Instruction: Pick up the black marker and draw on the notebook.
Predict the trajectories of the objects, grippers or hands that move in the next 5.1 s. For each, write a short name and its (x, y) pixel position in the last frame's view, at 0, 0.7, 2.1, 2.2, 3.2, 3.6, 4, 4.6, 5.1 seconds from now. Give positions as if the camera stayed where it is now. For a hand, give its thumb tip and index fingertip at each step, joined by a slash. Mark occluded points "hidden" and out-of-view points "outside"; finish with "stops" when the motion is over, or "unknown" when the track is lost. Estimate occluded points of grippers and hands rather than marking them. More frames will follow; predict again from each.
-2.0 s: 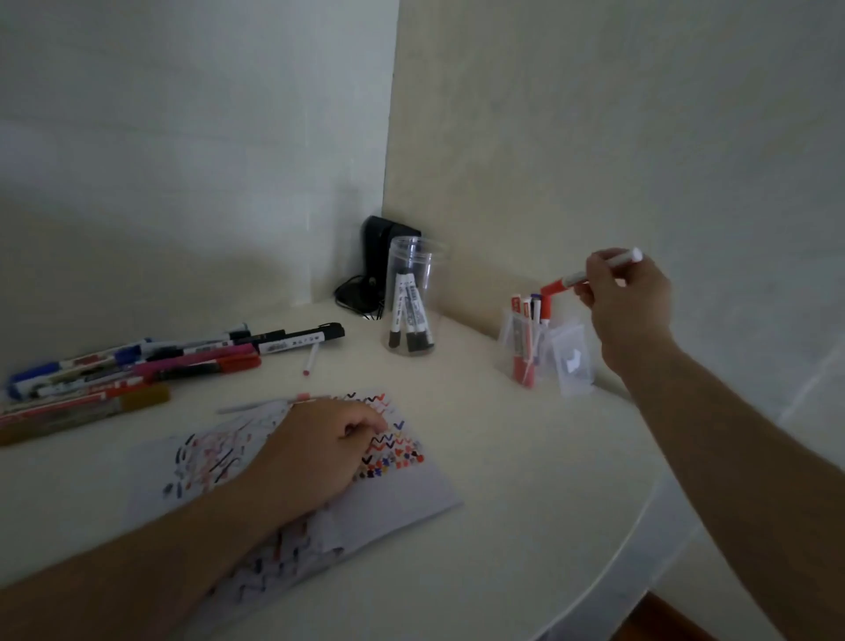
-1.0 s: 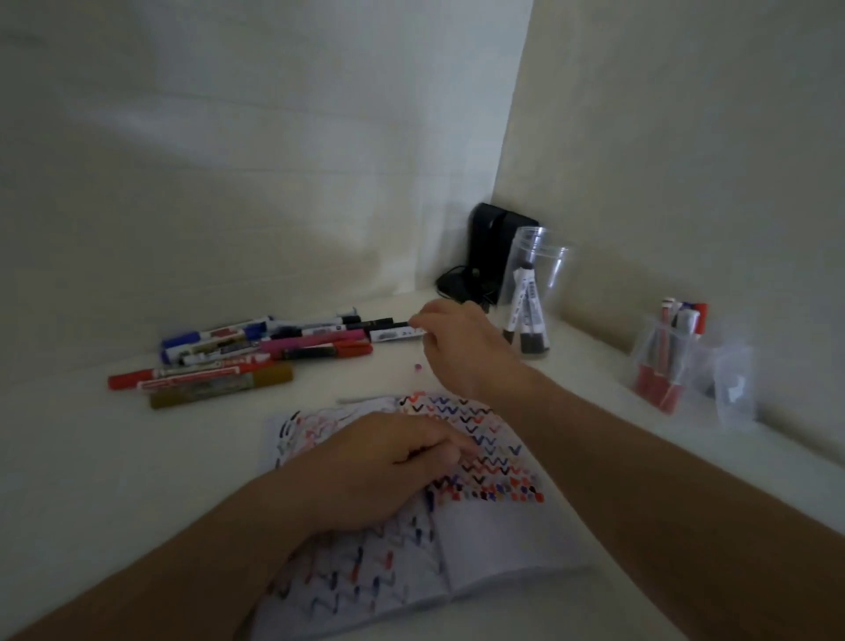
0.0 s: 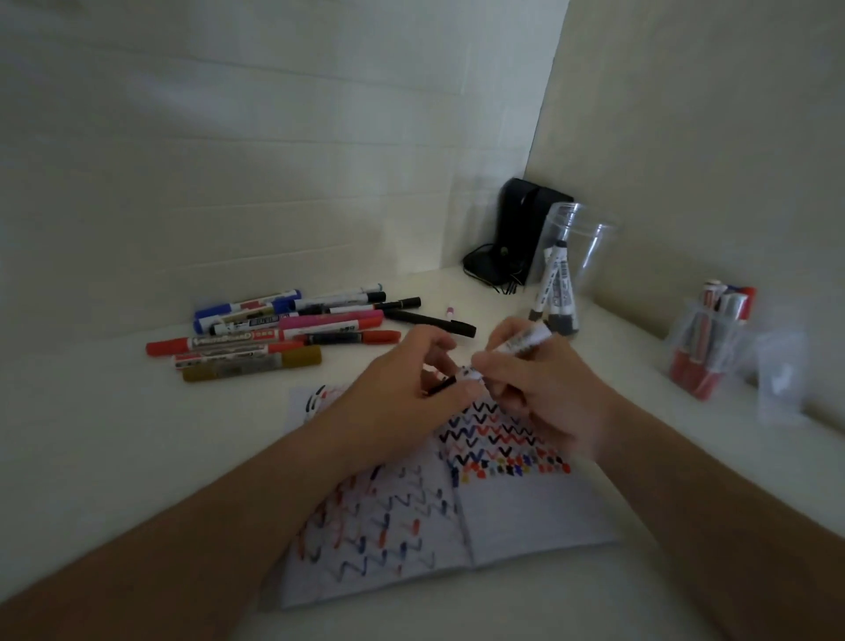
white marker with black cap: (491, 361) (570, 363) (534, 444) (537, 443) (540, 439) (571, 386) (523, 400) (542, 405) (691, 501)
left hand: (483, 380)/(464, 348) (482, 417)/(480, 370) (485, 467)/(475, 426) (484, 466)/(475, 425) (475, 445)/(482, 411) (473, 412)/(468, 370) (478, 417)/(478, 379) (483, 419)/(505, 350) (646, 516)/(673, 487)
right hand: (472, 363)/(488, 368) (540, 368)/(542, 363) (480, 455)/(518, 465) (488, 454)/(523, 464) (486, 453)/(525, 461) (558, 382)/(555, 383) (516, 392)/(530, 399) (533, 404)/(530, 396) (714, 499)/(716, 489)

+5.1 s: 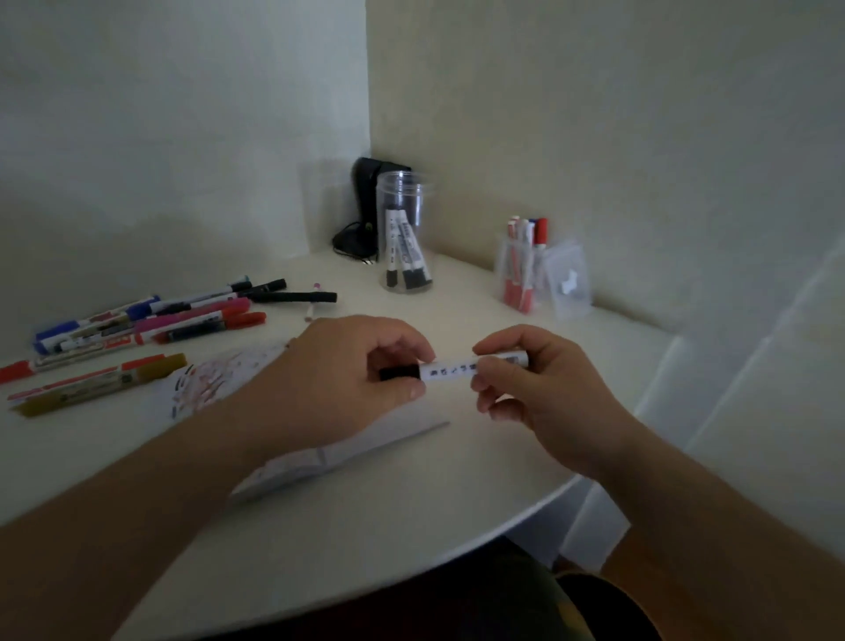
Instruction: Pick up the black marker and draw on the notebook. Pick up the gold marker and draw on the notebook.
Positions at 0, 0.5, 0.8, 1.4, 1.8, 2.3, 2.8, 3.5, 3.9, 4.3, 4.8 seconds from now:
white marker with black cap: (454, 367) (764, 610) outside hidden hidden hidden hidden hidden hidden hidden hidden
gold marker: (102, 385) (102, 385) (102, 385) (102, 385) (102, 385) (97, 383) (108, 376) (302, 295) (341, 306) (335, 316) (341, 316)
open notebook with colorful zigzags: (293, 412) (293, 412) (293, 412) (293, 412) (293, 412) (293, 412) (304, 401) (313, 414) stops
left hand: (425, 387)/(437, 360) (752, 626)/(757, 596) outside/(631, 630) (727, 570)/(744, 565) (364, 305)/(378, 296) (138, 375)/(143, 352) (135, 361)/(136, 352) (301, 282)/(292, 266) (325, 330)/(333, 315) (333, 331)/(339, 329) (350, 371)/(326, 321)
right hand: (479, 365)/(475, 357) (769, 594)/(767, 592) outside (673, 565)/(663, 553) (408, 336)/(396, 321) (249, 309)/(253, 275) (376, 379)/(332, 332) (291, 291)/(273, 263) (319, 286)/(323, 301) (319, 306)/(326, 315) (324, 311)/(326, 313)

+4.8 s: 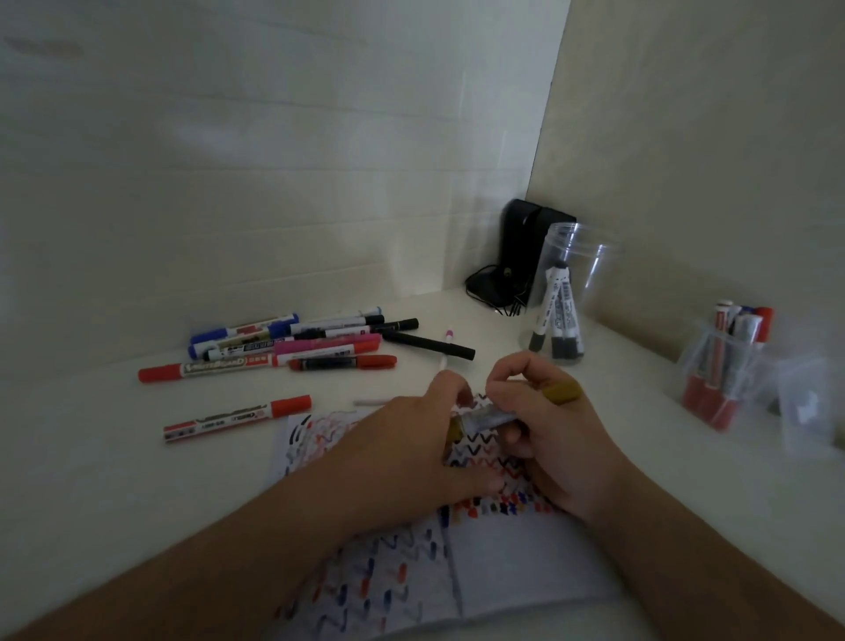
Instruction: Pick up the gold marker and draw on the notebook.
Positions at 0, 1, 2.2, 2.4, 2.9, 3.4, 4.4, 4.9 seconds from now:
gold marker: (515, 410) (549, 426) (522, 475) (523, 477) (528, 478) (556, 432) (515, 420) (532, 422)
left hand: (504, 475)/(480, 398) (479, 484)/(477, 460) (475, 505)/(479, 458) (475, 505)/(477, 460) (479, 503)/(478, 457) (452, 426)/(452, 402) (464, 416)/(484, 402) (478, 419)/(492, 406)
right hand: (488, 393)/(489, 396) (484, 455)/(514, 443) (463, 498)/(497, 499) (468, 503)/(501, 502) (466, 495)/(500, 495) (522, 423)/(530, 412) (510, 413)/(502, 409) (515, 413)/(513, 414)

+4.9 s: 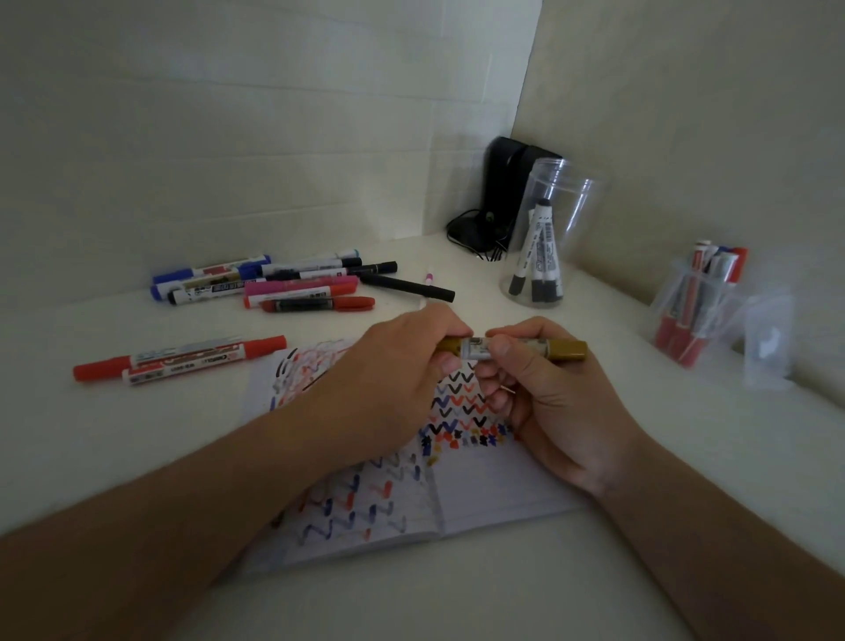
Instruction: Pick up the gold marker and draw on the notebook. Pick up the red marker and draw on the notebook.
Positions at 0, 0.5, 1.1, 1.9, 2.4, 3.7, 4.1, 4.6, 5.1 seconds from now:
gold marker: (508, 349) (521, 377) (803, 232) (721, 290) stops
red marker with red-striped white barrel: (206, 359) (206, 359) (206, 359) (206, 359) (228, 351) (482, 351) (547, 333) (522, 404) (515, 405)
left hand: (455, 352)/(469, 340) (483, 353)/(505, 260) (475, 402)/(500, 399) (467, 406)/(462, 411) (385, 436)/(373, 441) (454, 348)/(471, 357) (437, 422)/(430, 351) (456, 433)/(444, 394) (454, 436)/(434, 399)
right hand: (492, 344)/(490, 345) (485, 354)/(488, 335) (795, 233)/(812, 176) (278, 330)/(258, 309) (292, 338)/(285, 336) (479, 325)/(473, 346) (531, 310)/(559, 336) (450, 436)/(481, 426) (443, 437)/(476, 420)

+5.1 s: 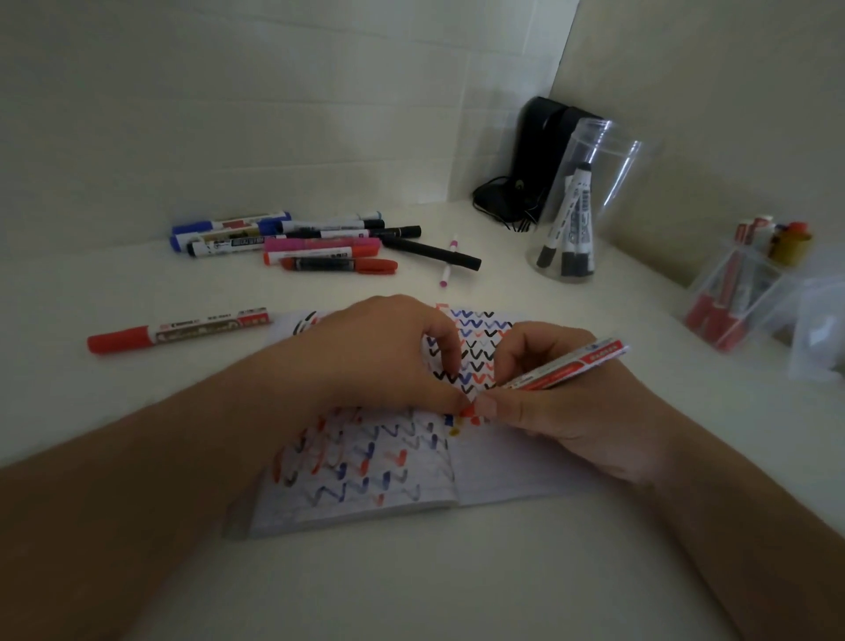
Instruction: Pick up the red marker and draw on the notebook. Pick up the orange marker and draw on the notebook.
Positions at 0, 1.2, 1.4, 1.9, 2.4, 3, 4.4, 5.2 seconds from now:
red marker with red-striped white barrel: (548, 377) (543, 382) (542, 383) (579, 337) (537, 319) (549, 316) (801, 253) hidden
left hand: (478, 405)/(458, 367) (479, 407)/(460, 370) (479, 407)/(460, 369) (429, 331)/(461, 289) (461, 336)/(471, 318) (489, 314)/(503, 309) (478, 359)/(516, 369) unknown
right hand: (470, 405)/(504, 390) (492, 392)/(520, 402) (483, 392)/(518, 404) (522, 338)/(562, 351) (561, 318)/(525, 310) (545, 306)/(557, 324) (842, 224)/outside (250, 311)/(262, 308)

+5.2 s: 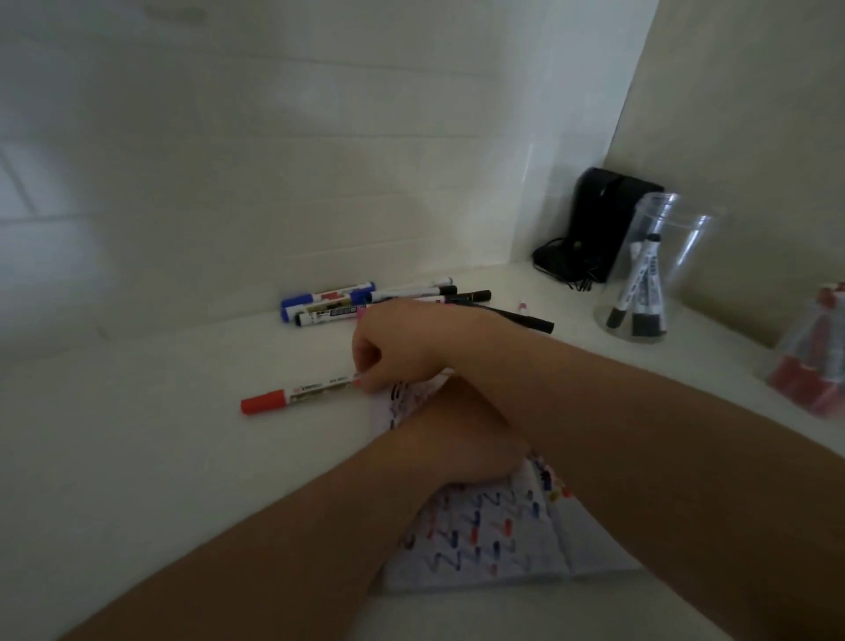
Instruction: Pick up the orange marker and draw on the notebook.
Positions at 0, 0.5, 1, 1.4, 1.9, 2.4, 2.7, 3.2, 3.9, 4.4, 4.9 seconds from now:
orange-red marker with gold label: (304, 393) (584, 385) (662, 407) (660, 412) (750, 394) (681, 448) (675, 450) (669, 456) (668, 455) (714, 403) (642, 404)
right hand: (357, 378)/(363, 373) (633, 390)/(632, 385) (607, 369)/(604, 378) (626, 355)/(593, 376) (723, 325)/(666, 368) (592, 454)/(633, 462) (594, 454)/(633, 464) (589, 459)/(625, 467) (592, 461)/(634, 471) (709, 385)/(658, 377) (628, 393)/(631, 398)

